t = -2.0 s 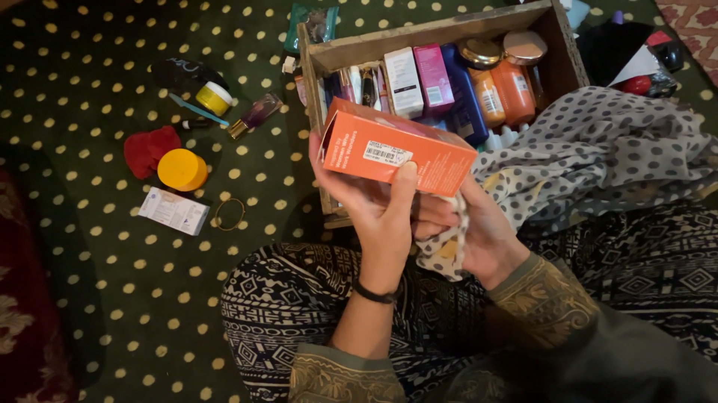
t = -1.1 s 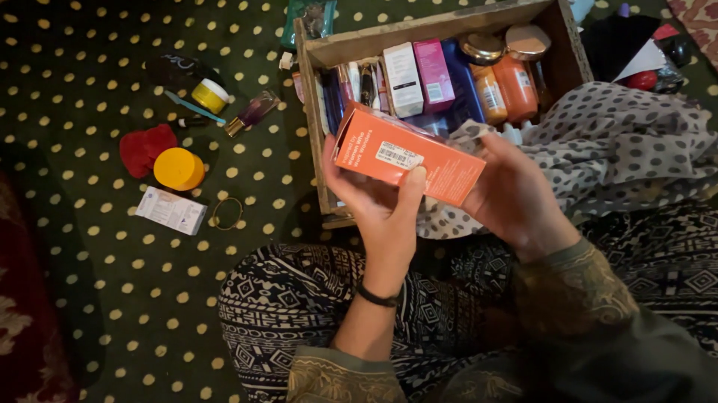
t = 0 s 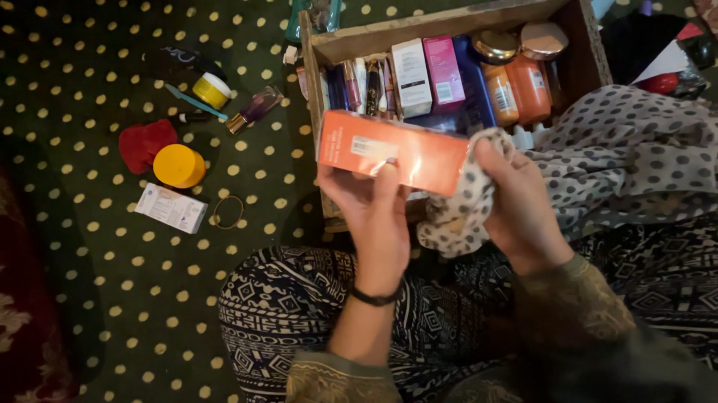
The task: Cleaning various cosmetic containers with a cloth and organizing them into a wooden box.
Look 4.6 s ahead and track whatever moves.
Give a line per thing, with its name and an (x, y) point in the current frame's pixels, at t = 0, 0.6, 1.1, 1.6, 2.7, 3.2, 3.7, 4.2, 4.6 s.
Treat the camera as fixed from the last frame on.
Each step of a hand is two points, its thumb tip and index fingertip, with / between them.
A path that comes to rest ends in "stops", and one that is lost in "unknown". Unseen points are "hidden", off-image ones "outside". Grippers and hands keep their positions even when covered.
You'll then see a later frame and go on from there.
orange cosmetic carton: (393, 152) (400, 184) (367, 177) (373, 149) (431, 148) (458, 150) (463, 142) (452, 141) (454, 140)
polka-dot cloth: (600, 162) (586, 161) (581, 164) (579, 163) (592, 192) stops
left hand: (390, 169)/(340, 150) (360, 149)/(408, 147) (328, 167)/(367, 145) (405, 168)/(365, 147) (438, 144)/(421, 138) (464, 159)/(436, 151) (494, 172)/(441, 112) (454, 186)/(444, 118) (457, 185)/(449, 121)
right hand: (474, 146)/(462, 148) (429, 193)/(409, 177) (388, 229)/(388, 197) (403, 222)/(409, 219) (440, 349)/(454, 362) (471, 361)/(434, 359) (499, 353)/(431, 360) (462, 357)/(437, 354) (457, 352)/(432, 350)

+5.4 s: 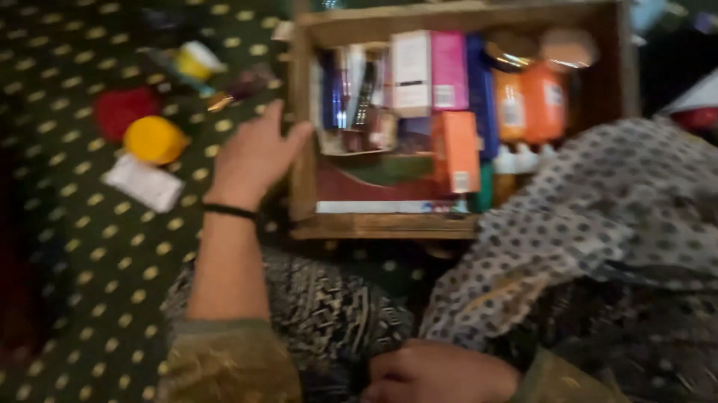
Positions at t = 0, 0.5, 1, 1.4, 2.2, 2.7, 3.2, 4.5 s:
round yellow and orange jar: (155, 140) (159, 138) (164, 126) (209, 105) (407, 271) (389, 282) (405, 254) (405, 243)
polka-dot cloth: (583, 218) (583, 218) (579, 237) (596, 200) (593, 208) stops
left hand: (306, 126)/(280, 107) (189, 130)/(127, 131) (192, 117)/(138, 117) (161, 100)/(188, 72) (415, 258)/(413, 220) (397, 218)/(419, 242) (417, 211)/(415, 191) (412, 224)/(406, 187)
right hand: (369, 392)/outside (449, 314)/(437, 287) (391, 332)/(390, 321) (474, 229)/(470, 234) (415, 261)/(410, 226) (384, 291)/(388, 246) (399, 245)/(402, 211) (411, 249)/(430, 196)

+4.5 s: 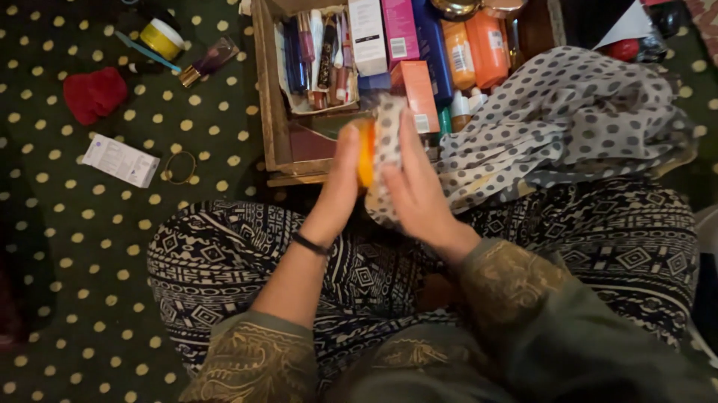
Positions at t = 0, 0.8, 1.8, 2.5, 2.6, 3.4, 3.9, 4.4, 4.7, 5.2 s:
round yellow and orange jar: (368, 153) (363, 158) (375, 141) hidden hidden (375, 140) (377, 139) (380, 138) (374, 161) (369, 151)
polka-dot cloth: (550, 132) (528, 139) (526, 148) (519, 154) (517, 154) (517, 144) (525, 150) (532, 143) (541, 127) (534, 119)
left hand: (371, 129)/(368, 114) (372, 156)/(354, 111) (379, 145)/(383, 122) (373, 140)/(376, 116) (371, 140)/(371, 114) (385, 141)/(368, 112) (359, 134)/(380, 155) (382, 153)/(380, 112) (376, 138)/(377, 117) (375, 135)/(392, 128)
right hand: (376, 165)/(388, 113) (391, 135)/(384, 108) (398, 132)/(386, 128) (376, 157)/(385, 124) (363, 168)/(374, 119) (380, 141)/(377, 117) (379, 163)/(390, 132) (402, 156)/(395, 122) (384, 155)/(385, 111) (378, 156)/(371, 128)

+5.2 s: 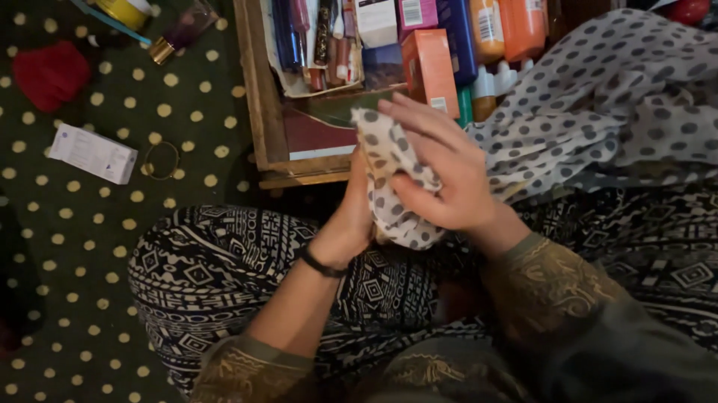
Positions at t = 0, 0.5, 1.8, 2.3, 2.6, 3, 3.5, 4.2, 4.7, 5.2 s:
round yellow and orange jar: (378, 155) (372, 143) (361, 129) (365, 128) (347, 121) (365, 131) (357, 125) (350, 119) (364, 125) (362, 127)
polka-dot cloth: (583, 118) (594, 130) (623, 115) (606, 116) (618, 118) (615, 114) (612, 106) (605, 107) stops
left hand: (387, 140)/(406, 127) (330, 115)/(384, 113) (328, 110)/(351, 90) (337, 109)/(350, 85) (330, 106)/(338, 81) (342, 108)/(360, 88) (319, 101)/(347, 82) (304, 83)/(344, 78) (317, 67)/(362, 95) (318, 68)/(371, 110)
right hand: (391, 167)/(382, 131) (380, 168)/(375, 122) (387, 178)/(395, 119) (407, 148)/(402, 118) (380, 185)/(385, 130) (393, 161)/(396, 116) (388, 157)/(390, 112) (390, 160)/(386, 124) (399, 164)/(395, 128) (395, 169)/(393, 131)

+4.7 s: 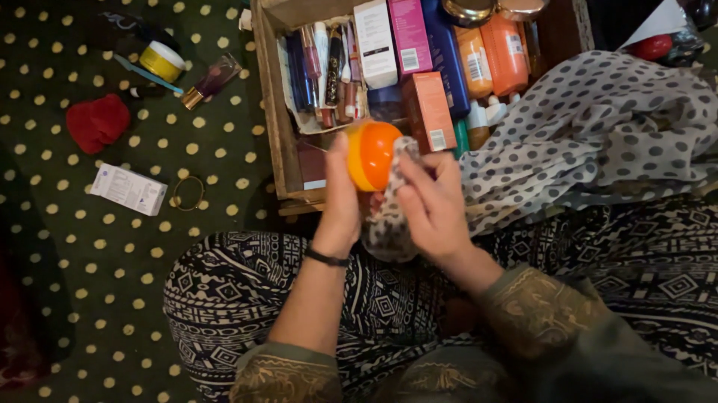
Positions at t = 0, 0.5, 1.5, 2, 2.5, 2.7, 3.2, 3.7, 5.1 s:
round yellow and orange jar: (374, 156) (373, 158) (400, 164) (405, 167) (407, 186) (414, 200) (413, 195) (343, 156) (376, 154)
left hand: (334, 110)/(372, 130) (335, 112)/(380, 143) (406, 170)/(393, 129) (403, 175)/(389, 132) (413, 198)/(405, 156) (408, 192)/(409, 151) (408, 193)/(412, 150) (307, 155)/(330, 128) (361, 157)/(370, 128)
right hand: (405, 188)/(401, 157) (402, 193)/(399, 160) (421, 167)/(407, 130) (445, 155)/(414, 146) (426, 175)/(400, 165) (418, 177)/(391, 158) (436, 132)/(424, 88) (370, 210)/(371, 166) (407, 199)/(384, 193)

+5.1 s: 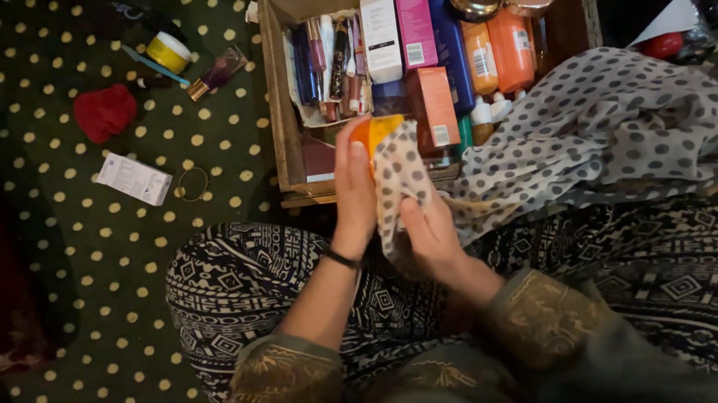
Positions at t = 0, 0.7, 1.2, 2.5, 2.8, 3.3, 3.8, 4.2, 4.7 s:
round yellow and orange jar: (377, 143) (378, 141) (375, 142) (394, 153) (395, 161) (396, 174) (395, 165) stops
polka-dot cloth: (578, 140) (561, 140) (562, 139) (582, 129) (584, 133) (588, 134) (572, 130) (589, 136) (584, 136)
left hand: (362, 145)/(372, 117) (364, 140)/(378, 114) (348, 134)/(366, 115) (394, 153)/(402, 119) (380, 148)/(396, 132) (385, 146)/(399, 152) (408, 169)/(394, 129) (393, 155)/(386, 138) (393, 154)/(389, 147)
right hand: (407, 190)/(385, 184) (401, 193)/(406, 132) (383, 212)/(386, 139) (381, 191)/(415, 123) (370, 195)/(389, 135) (380, 209)/(401, 143) (406, 171)/(403, 134) (402, 173)/(395, 141) (391, 180)/(398, 136)

